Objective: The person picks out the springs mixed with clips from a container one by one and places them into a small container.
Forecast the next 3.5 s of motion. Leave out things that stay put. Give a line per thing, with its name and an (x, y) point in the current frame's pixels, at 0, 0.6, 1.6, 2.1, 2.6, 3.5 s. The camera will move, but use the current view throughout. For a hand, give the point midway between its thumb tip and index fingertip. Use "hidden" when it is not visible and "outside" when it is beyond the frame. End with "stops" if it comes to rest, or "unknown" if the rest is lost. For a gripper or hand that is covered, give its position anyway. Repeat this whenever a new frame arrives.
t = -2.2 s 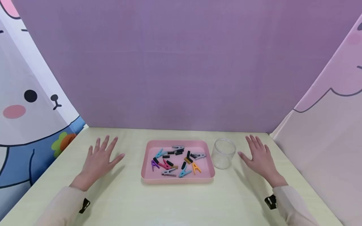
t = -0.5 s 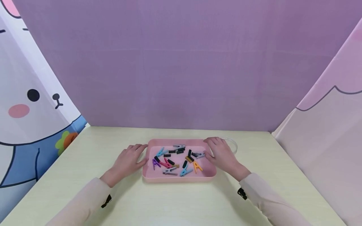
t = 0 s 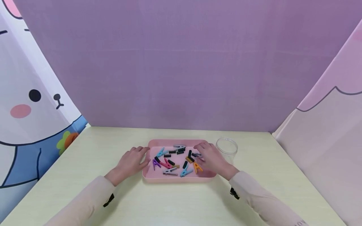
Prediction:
black spring: (192, 159) (192, 159) (191, 158) (191, 158) (190, 157) (193, 152)

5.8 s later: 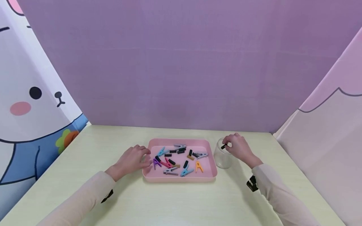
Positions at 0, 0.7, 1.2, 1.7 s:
right hand: (224, 146) (224, 144) (218, 140) (204, 147)

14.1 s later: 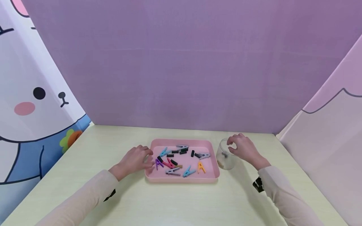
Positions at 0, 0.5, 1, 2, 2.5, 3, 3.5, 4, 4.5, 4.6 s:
right hand: (228, 147) (228, 146) (225, 143) (201, 154) (196, 157) (194, 156) stops

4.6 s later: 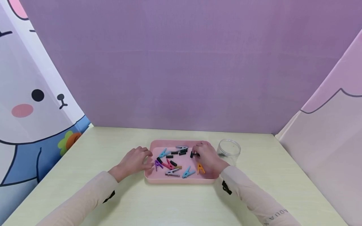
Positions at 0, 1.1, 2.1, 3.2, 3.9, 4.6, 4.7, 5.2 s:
black spring: (196, 154) (209, 145) (225, 146) hidden hidden hidden hidden hidden
right hand: (193, 156) (206, 146) (224, 146) (224, 147) (216, 144) (200, 153) (198, 154) (193, 155)

